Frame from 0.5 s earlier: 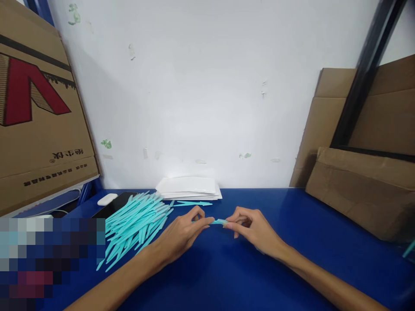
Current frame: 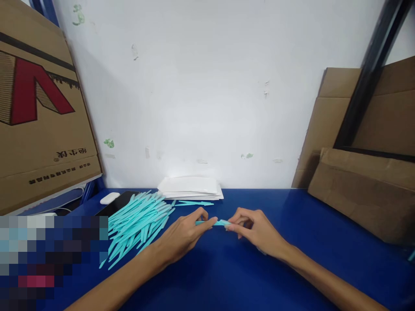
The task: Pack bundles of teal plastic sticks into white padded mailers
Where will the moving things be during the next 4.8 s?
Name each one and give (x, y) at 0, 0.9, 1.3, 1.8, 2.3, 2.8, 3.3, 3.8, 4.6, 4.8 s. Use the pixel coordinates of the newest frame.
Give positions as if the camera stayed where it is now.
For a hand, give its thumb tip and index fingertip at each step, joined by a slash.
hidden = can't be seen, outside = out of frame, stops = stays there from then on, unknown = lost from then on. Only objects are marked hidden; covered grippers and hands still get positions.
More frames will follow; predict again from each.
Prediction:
teal plastic stick: (195, 204) (195, 204) (195, 204) (197, 204) (195, 212) (208, 216) stops
small clear plastic cap: (257, 237) (257, 237) (254, 236) (250, 234) (241, 224) (232, 215) (233, 216) (234, 213) (232, 212) (233, 210)
left hand: (204, 227)/(219, 219) (138, 194)/(136, 199) (187, 208)/(190, 203) (190, 214)/(195, 206) (187, 213)/(193, 214) (196, 216)/(199, 218) stops
right hand: (227, 226)/(227, 227) (242, 211)/(264, 229) (246, 225)/(266, 238) (244, 221)/(256, 235) (238, 224)/(247, 232) (237, 217)/(231, 216) (237, 218)/(231, 216) (239, 214)/(232, 210) stops

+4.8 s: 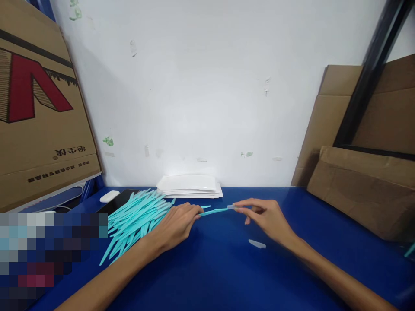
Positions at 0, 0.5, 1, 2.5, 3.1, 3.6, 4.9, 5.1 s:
teal plastic stick: (202, 207) (202, 207) (202, 207) (194, 210) (204, 208) (209, 212) (213, 209) (174, 184)
small clear plastic cap: (233, 207) (227, 219) (225, 219) hidden hidden hidden hidden hidden
small clear plastic cap: (257, 244) (257, 244) (257, 244) (236, 219) (236, 210) (229, 215) (227, 210) (186, 176)
left hand: (198, 216)/(202, 216) (203, 222)/(208, 222) (203, 221)/(209, 222) (186, 212)/(186, 213) (186, 213)/(191, 215) (193, 213)/(199, 211) (190, 213)/(199, 211) (162, 191)/(165, 192)
right hand: (238, 209)/(233, 207) (231, 222)/(227, 222) (230, 223)/(229, 225) (235, 220)/(230, 220) (237, 211)/(235, 212) (233, 217)/(234, 220) (229, 219)/(227, 211) (233, 210)/(228, 205)

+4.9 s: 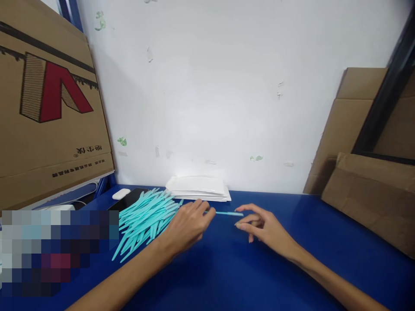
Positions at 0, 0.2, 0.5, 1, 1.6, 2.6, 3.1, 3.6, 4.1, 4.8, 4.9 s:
teal plastic stick: (222, 213) (183, 185) (150, 192) hidden hidden hidden hidden hidden hidden hidden hidden
small clear plastic cap: (237, 214) (196, 178) hidden hidden hidden hidden hidden hidden hidden hidden hidden
left hand: (199, 215)/(208, 213) (172, 191)/(175, 192) (138, 197)/(142, 198) (171, 190)/(166, 198) (204, 223)/(197, 229) (174, 197)/(171, 196) (159, 208)/(146, 208) (159, 213)/(150, 210) (162, 213)/(154, 210) (170, 205)/(153, 192) (170, 205)/(154, 192)
right hand: (239, 223)/(237, 215) (244, 215)/(238, 209) (242, 218)/(236, 214) (241, 219)/(237, 221) (240, 222)/(243, 234) stops

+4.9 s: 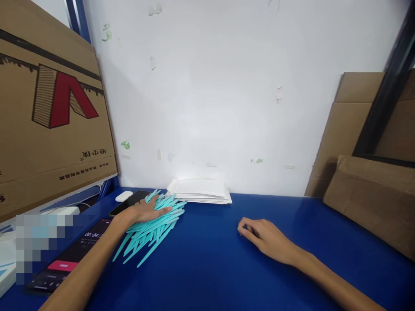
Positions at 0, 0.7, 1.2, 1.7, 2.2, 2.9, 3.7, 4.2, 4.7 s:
pile of teal plastic sticks: (150, 225) (162, 224) (163, 228) (163, 228) (164, 228) (168, 224) stops
bundle of teal plastic sticks: hidden hidden hidden hidden hidden (204, 205) (226, 225) (253, 206) (247, 218)
stack of white padded mailers: (200, 191) (205, 192) (212, 192) stops
left hand: (172, 208)/(156, 194) (189, 212)/(171, 197) (198, 214)/(178, 200) (200, 217)/(190, 208) (196, 220)/(192, 221) (204, 209)/(200, 214) (226, 230)/(226, 243) (210, 200)/(210, 205) (204, 220)/(201, 220)
right hand: (241, 227)/(243, 236) (240, 228)/(242, 236) (241, 228)/(242, 236) (241, 228)/(242, 236) (241, 228)/(242, 236) (225, 213)/(221, 219) (224, 223)/(219, 224) (252, 197)/(251, 204) (242, 207)/(239, 212)

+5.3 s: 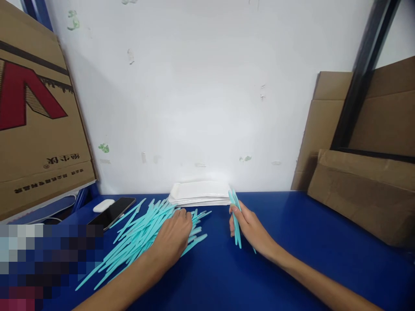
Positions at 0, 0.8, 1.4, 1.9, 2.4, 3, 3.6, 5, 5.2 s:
bundle of teal plastic sticks: (236, 218) (238, 229) (233, 225) (233, 229) (230, 230) (240, 225) (238, 228) stops
left hand: (182, 227)/(187, 226) (205, 216)/(203, 225) (202, 220)/(200, 226) (188, 220)/(188, 228) (218, 230)/(219, 239) (192, 233)/(187, 232) (187, 233)/(184, 226) (179, 224)/(176, 230) (177, 220)/(177, 221)
right hand: (232, 204)/(230, 213) (230, 206)/(227, 215) (228, 208)/(225, 221) (229, 207)/(225, 218) (230, 206)/(220, 211) (232, 203)/(230, 210) (231, 207)/(227, 212) stops

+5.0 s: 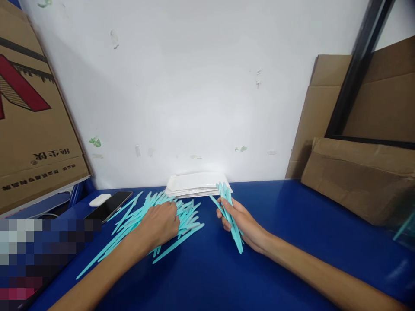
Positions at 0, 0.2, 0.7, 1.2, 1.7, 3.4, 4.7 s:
bundle of teal plastic sticks: (230, 216) (230, 216) (231, 216) (231, 216) (228, 215) hidden (198, 215)
left hand: (174, 215)/(172, 221) (172, 211)/(173, 212) (175, 212)/(175, 212) (179, 208)/(178, 208) (204, 205)/(206, 202) (207, 226)/(202, 192) (204, 200)/(213, 207)

